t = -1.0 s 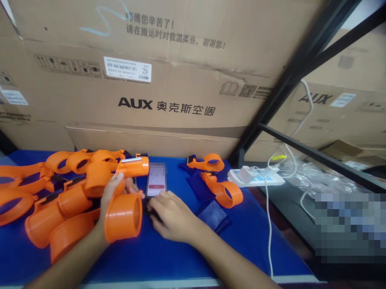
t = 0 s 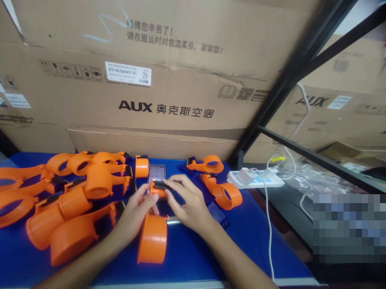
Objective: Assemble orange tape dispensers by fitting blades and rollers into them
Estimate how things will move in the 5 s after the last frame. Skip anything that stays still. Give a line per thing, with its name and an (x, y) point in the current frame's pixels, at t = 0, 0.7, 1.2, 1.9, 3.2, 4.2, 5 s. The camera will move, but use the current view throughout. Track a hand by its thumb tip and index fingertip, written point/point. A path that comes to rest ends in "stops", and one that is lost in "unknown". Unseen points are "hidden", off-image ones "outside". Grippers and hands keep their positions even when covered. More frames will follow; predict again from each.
orange tape dispenser: (153, 227) (148, 234) (148, 235) (147, 234) (153, 228) (151, 223) (152, 226)
black blade cover: (160, 185) (157, 192) (157, 191) (157, 190) (157, 192) (152, 186) (150, 184)
dark blue end cap: hidden (185, 170) (179, 180) (178, 180) (172, 182) (167, 183) (161, 184)
left hand: (158, 192)/(159, 190) (156, 188)/(153, 210) (158, 189)/(155, 198) (157, 188)/(154, 198) (163, 194)/(162, 193) (159, 187)/(157, 186) (158, 187)/(156, 184)
right hand: (170, 191)/(163, 181) (183, 176)/(183, 166) (178, 185)/(175, 178) (179, 186)/(175, 177) (173, 184)/(168, 179) (169, 189)/(169, 186) (167, 192)/(164, 189)

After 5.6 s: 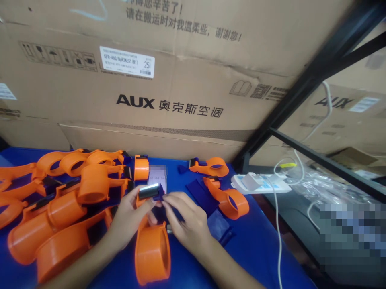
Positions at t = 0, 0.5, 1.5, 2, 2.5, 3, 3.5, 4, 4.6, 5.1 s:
orange tape dispenser: (152, 242) (149, 252) (148, 251) (147, 241) (148, 244) (147, 244) (148, 239) (156, 234) (164, 229) (168, 222)
black blade cover: (149, 192) (154, 198) hidden hidden hidden hidden hidden hidden hidden hidden
dark blue end cap: (160, 193) (166, 202) (158, 202) (152, 195) (152, 195) (151, 196) (150, 193) (147, 194) (146, 200) (148, 201)
dark blue end cap: hidden hidden hidden (188, 191) (188, 191) (187, 200) (188, 190) (198, 207) (173, 211) (176, 211)
left hand: (157, 195)/(156, 191) (161, 205)/(159, 185) (165, 207)/(169, 196) (157, 196)/(159, 194) (156, 196)/(160, 193) (156, 195)/(161, 193) (154, 193)/(160, 192) (153, 195)/(154, 188) (157, 201)/(151, 184) (156, 206)/(149, 182)
right hand: (169, 205)/(160, 199) (173, 200)/(168, 190) (164, 201)/(167, 195) (188, 191)/(192, 184) (184, 190)/(182, 183) (182, 199)/(181, 190) (184, 188)/(182, 184) (185, 199)/(179, 182) (163, 214)/(161, 187) (164, 212)/(162, 188)

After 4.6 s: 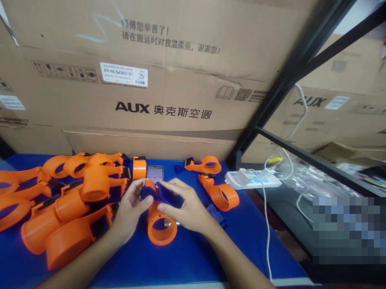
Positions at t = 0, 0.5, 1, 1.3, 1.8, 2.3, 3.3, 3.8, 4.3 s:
orange tape dispenser: (160, 217) (164, 211) (153, 195) (150, 195) (162, 197) (176, 195) (179, 184) stops
black blade cover: hidden hidden hidden hidden (150, 185) (176, 166) (183, 173) stops
dark blue end cap: (163, 192) (166, 192) (163, 203) (161, 205) (172, 189) hidden hidden hidden hidden
orange tape dispenser: (18, 177) (18, 177) (18, 177) (18, 177) (18, 177) (18, 177) (18, 177) outside (149, 208)
left hand: (153, 194)/(148, 180) (153, 198)/(146, 178) (154, 205)/(146, 185) (153, 200)/(142, 191) (152, 210)/(149, 178) (166, 219)/(166, 187) (33, 163)/(23, 148) outside (149, 224)/(141, 214)
right hand: (158, 204)/(157, 182) (160, 202)/(158, 183) (157, 217)/(158, 189) (155, 218)/(155, 191) (168, 199)/(168, 177) (182, 174)/(179, 172) (197, 178)/(192, 171) (195, 171)/(193, 166) (179, 184)/(174, 166)

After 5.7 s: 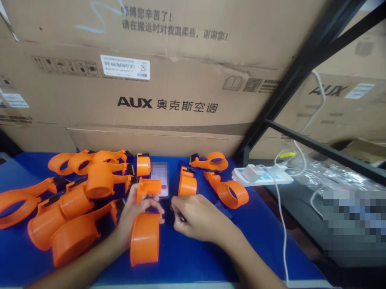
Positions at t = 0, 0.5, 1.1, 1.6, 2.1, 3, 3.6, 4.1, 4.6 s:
orange tape dispenser: (146, 226) (141, 236) (144, 239) (147, 242) (147, 237) (127, 234) (133, 230) (151, 244) (146, 248)
silver metal blade: (180, 216) (179, 188) (174, 189) (165, 189) (156, 184) (131, 174) (135, 175) (151, 189) hidden
black blade cover: hidden hidden hidden hidden hidden hidden (163, 200) (157, 194) (158, 200)
left hand: (151, 198)/(147, 191) (146, 193)/(153, 193) (149, 194)/(157, 195) (152, 195)/(159, 195) (150, 192)/(158, 191) (122, 188)/(134, 198) (132, 185)/(137, 191) (157, 202)/(159, 195) (158, 197)/(160, 199)
right hand: (181, 214)/(181, 215) (176, 188)/(173, 187) (171, 190)/(167, 187) (170, 192)/(165, 186) (170, 193)/(161, 189) (142, 220)/(134, 208) (158, 199)/(155, 190) (163, 203)/(155, 188) (183, 195)/(174, 184)

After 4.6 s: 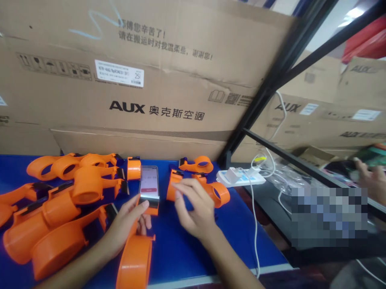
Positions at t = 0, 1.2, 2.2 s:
orange tape dispenser: (136, 250) (135, 244) (134, 236)
black blade cover: (149, 202) (146, 196) (138, 189)
dark blue end cap: (172, 166) (181, 167) (165, 167)
left hand: (150, 199)/(151, 201) (146, 194)/(146, 201) (139, 187)/(140, 197)
right hand: (174, 196)/(165, 185) (178, 168)/(177, 166) (162, 162)/(164, 165)

